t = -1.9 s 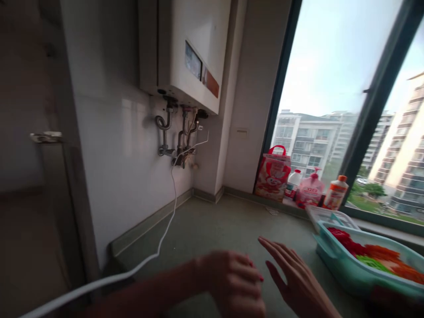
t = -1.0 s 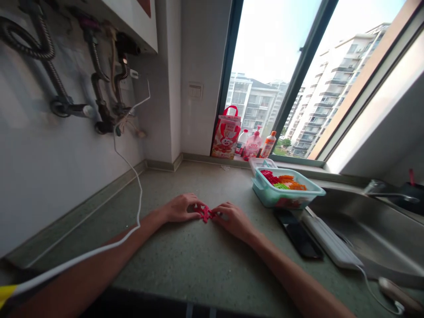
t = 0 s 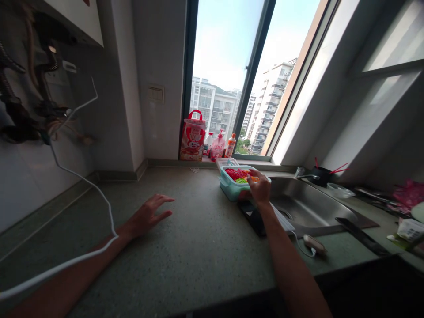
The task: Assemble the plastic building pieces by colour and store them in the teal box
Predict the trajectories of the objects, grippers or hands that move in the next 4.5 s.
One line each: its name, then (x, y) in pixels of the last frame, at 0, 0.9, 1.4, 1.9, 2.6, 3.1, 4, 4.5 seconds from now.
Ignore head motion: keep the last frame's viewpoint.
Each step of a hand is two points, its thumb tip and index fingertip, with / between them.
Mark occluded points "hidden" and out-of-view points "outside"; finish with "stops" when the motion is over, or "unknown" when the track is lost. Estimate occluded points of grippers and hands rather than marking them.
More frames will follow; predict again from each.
teal plastic box: (238, 185) (242, 185) (215, 188) (176, 199) (172, 200) (177, 204) (178, 217) (178, 217)
white lid with teal handle: (227, 163) (227, 163) (227, 163) (227, 163) (227, 171) (225, 161) (180, 194) (180, 194)
heap of colourful building pieces: (238, 176) (242, 177) (213, 180) (171, 188) (169, 190) (174, 193) hidden hidden
right hand: (250, 175)/(250, 170) (265, 180)/(266, 178) (237, 180)/(236, 177) (206, 198)/(202, 186) (231, 172)/(231, 168) (235, 162)/(236, 158) (198, 186)/(193, 182) (207, 190)/(204, 180)

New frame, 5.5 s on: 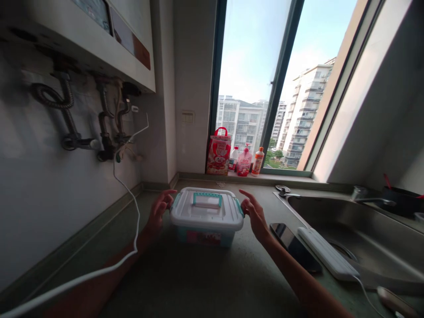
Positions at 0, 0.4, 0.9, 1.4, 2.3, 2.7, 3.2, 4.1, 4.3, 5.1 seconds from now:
teal plastic box: (206, 231) (206, 231) (206, 232) (206, 231) (208, 227) (211, 224) (260, 200) (273, 204) stops
white lid with teal handle: (207, 207) (208, 207) (207, 206) (207, 206) (208, 203) (211, 201) (266, 185) (275, 189) stops
left hand: (164, 203)/(175, 194) (169, 202)/(172, 197) (173, 210)/(174, 204) (173, 210)/(177, 202) (177, 240)/(184, 220) (186, 234)/(188, 210) (188, 223)/(189, 206) (184, 218)/(184, 207) stops
right hand: (245, 199)/(239, 192) (246, 203)/(242, 196) (241, 217)/(240, 206) (241, 212)/(236, 201) (232, 221)/(228, 216) (238, 197)/(234, 205) (291, 190)/(288, 194) (238, 212)/(237, 195) (221, 231)/(221, 214) (287, 192)/(302, 192)

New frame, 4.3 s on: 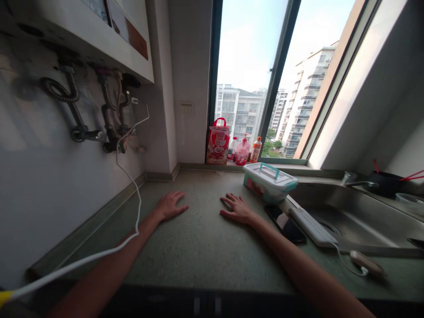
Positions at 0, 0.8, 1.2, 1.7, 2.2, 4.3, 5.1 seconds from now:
teal plastic box: (267, 188) (267, 188) (258, 184) (204, 213) (206, 218) hidden (208, 210)
white lid with teal handle: (270, 175) (270, 175) (263, 172) (204, 192) (206, 198) (254, 172) (254, 174)
left hand: (187, 206)/(185, 193) (187, 205)/(184, 194) (187, 203)/(184, 194) (169, 183)/(175, 175) (179, 194)/(185, 180) unknown
right hand: (219, 213)/(220, 199) (279, 177)/(294, 177) (264, 184)/(273, 182) (226, 209)/(228, 199) (232, 190)/(232, 190) (259, 170)/(260, 173) (227, 181)/(225, 177)

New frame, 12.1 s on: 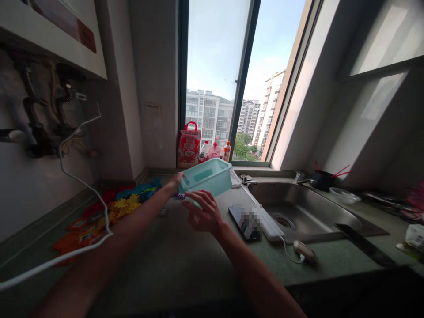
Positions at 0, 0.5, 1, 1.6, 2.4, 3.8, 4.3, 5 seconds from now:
teal plastic box: (206, 179) (231, 191) stops
grey gear-edged building piece: hidden hidden hidden hidden (164, 213) (171, 228) (188, 220) (180, 222)
grey gear-edged building piece: hidden hidden hidden hidden hidden (170, 212) (176, 216) (177, 220)
left hand: (189, 175)/(192, 179) (213, 175)/(213, 180) (198, 194)/(199, 189) (170, 218)/(173, 213) (171, 216)/(171, 209) (168, 211)/(172, 205) (171, 221)/(174, 217) (174, 223)/(174, 218)
right hand: (194, 214)/(185, 204) (177, 232)/(167, 222) (187, 223)/(174, 217) (192, 218)/(190, 206) (194, 216)/(191, 209) (189, 222)/(180, 217) (191, 223)/(187, 217) (186, 229)/(181, 224)

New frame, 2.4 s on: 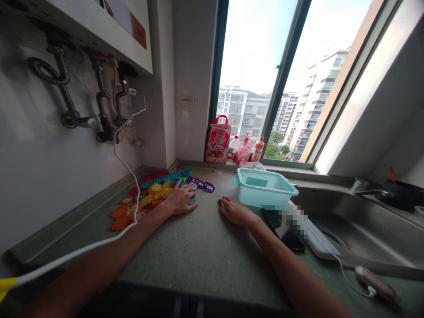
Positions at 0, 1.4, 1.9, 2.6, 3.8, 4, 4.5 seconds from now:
grey gear-edged building piece: (191, 201) (198, 215) (214, 211) (207, 212) (211, 210) (210, 212) (209, 213)
grey gear-edged building piece: hidden (197, 200) (203, 205) (204, 209) (211, 208) (210, 210) (209, 211)
left hand: (198, 204)/(197, 197) (196, 199)/(199, 194) (198, 208)/(201, 205) (201, 211)/(201, 206) (193, 200)/(194, 191) (201, 216)/(203, 201) (199, 220)/(196, 215)
right hand: (220, 208)/(217, 201) (215, 213)/(206, 206) (217, 214)/(214, 208) (214, 219)/(208, 213) (212, 218)/(209, 208) (211, 220)/(208, 210) (223, 215)/(219, 215)

